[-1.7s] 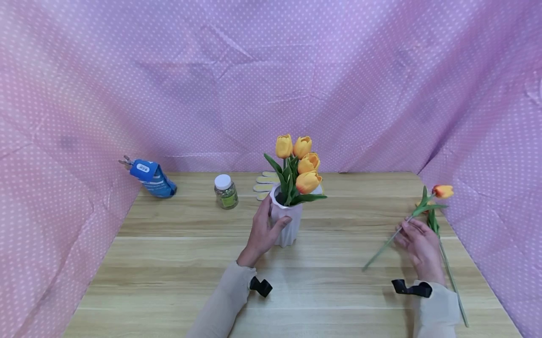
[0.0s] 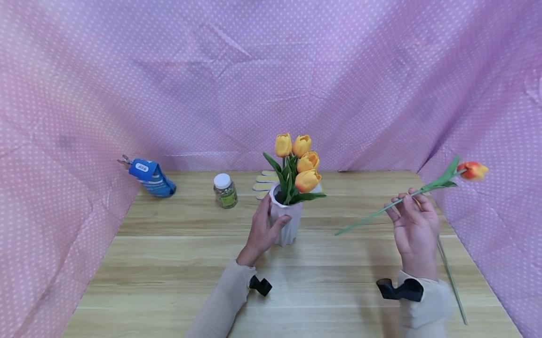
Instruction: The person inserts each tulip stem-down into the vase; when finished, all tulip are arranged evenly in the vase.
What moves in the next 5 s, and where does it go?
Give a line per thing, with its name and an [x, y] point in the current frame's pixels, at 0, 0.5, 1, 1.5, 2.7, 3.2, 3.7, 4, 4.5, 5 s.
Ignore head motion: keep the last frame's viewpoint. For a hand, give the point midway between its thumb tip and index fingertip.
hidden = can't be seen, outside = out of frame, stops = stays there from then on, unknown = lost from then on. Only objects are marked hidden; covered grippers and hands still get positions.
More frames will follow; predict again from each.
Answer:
yellow-orange tulip with green stem: [420, 191] [408, 182] [397, 174] [386, 171] [349, 181] [336, 184] [324, 184] [322, 184] [321, 185] [324, 175]
right hand: [409, 194] [395, 184] [382, 175] [370, 172] [330, 183] [317, 188] [305, 192] [302, 195] [335, 188] [353, 178]

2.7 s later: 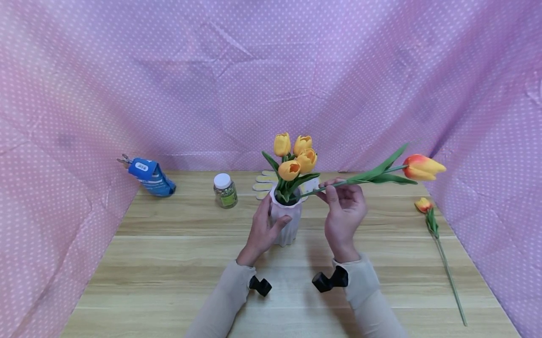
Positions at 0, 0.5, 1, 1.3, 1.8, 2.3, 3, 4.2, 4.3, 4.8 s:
yellow-orange tulip with green stem: [350, 181] [336, 184] [324, 185] [322, 185] [322, 186] [325, 176] stops
right hand: [331, 183] [318, 188] [306, 192] [303, 195] [336, 188] [354, 179] [331, 188] [352, 189] [361, 190] [400, 194]

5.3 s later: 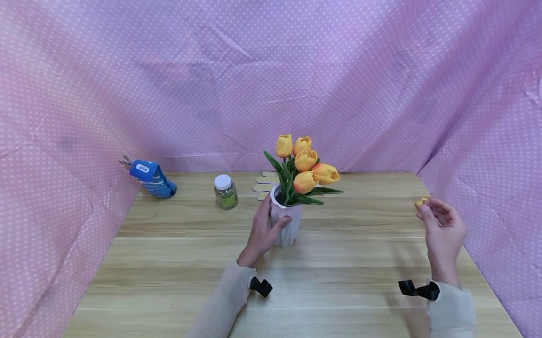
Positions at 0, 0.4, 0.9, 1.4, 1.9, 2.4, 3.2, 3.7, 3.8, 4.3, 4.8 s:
yellow-orange tulip with green stem: [421, 204] [421, 204] [421, 204] [421, 204] [438, 238] [438, 239] [430, 239] [428, 239] [427, 239] [419, 237] [412, 229]
right hand: [427, 203] [439, 215] [441, 230] [438, 238] [440, 253] [443, 253] [430, 255] [424, 252] [423, 251] [416, 246] [410, 236]

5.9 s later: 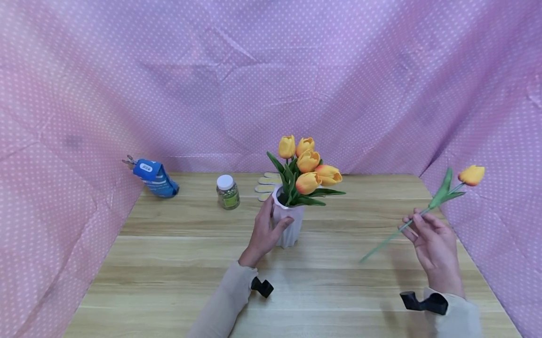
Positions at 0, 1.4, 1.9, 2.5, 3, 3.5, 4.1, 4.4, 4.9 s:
yellow-orange tulip with green stem: [429, 208] [413, 186] [407, 185] [401, 186] [396, 188] [372, 193] [352, 195] [350, 196] [342, 197]
right hand: [418, 215] [393, 189] [384, 186] [376, 186] [370, 186] [348, 191] [334, 193] [333, 193] [327, 194]

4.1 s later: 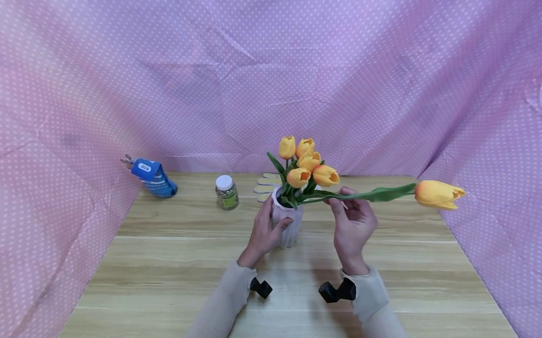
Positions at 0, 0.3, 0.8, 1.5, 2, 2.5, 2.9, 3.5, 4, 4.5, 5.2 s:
yellow-orange tulip with green stem: [352, 196] [350, 197] [342, 198] [342, 195] [344, 195] [344, 195] [344, 195] [344, 195] [344, 195] [343, 194] [341, 191]
right hand: [334, 194] [333, 194] [327, 195] [334, 193] [371, 189] [396, 194] [437, 208] [426, 231] [374, 197] [377, 190] [372, 188]

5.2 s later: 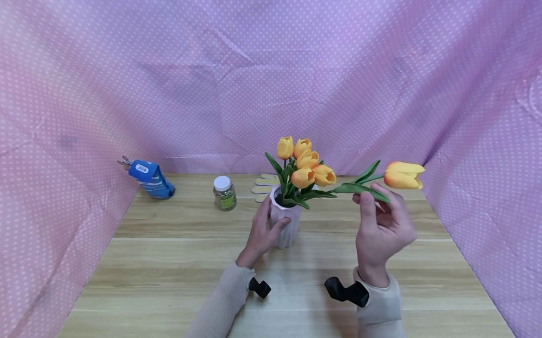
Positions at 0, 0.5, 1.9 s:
yellow-orange tulip with green stem: [338, 190] [329, 188] [303, 200]
right hand: [368, 187] [357, 187] [301, 207]

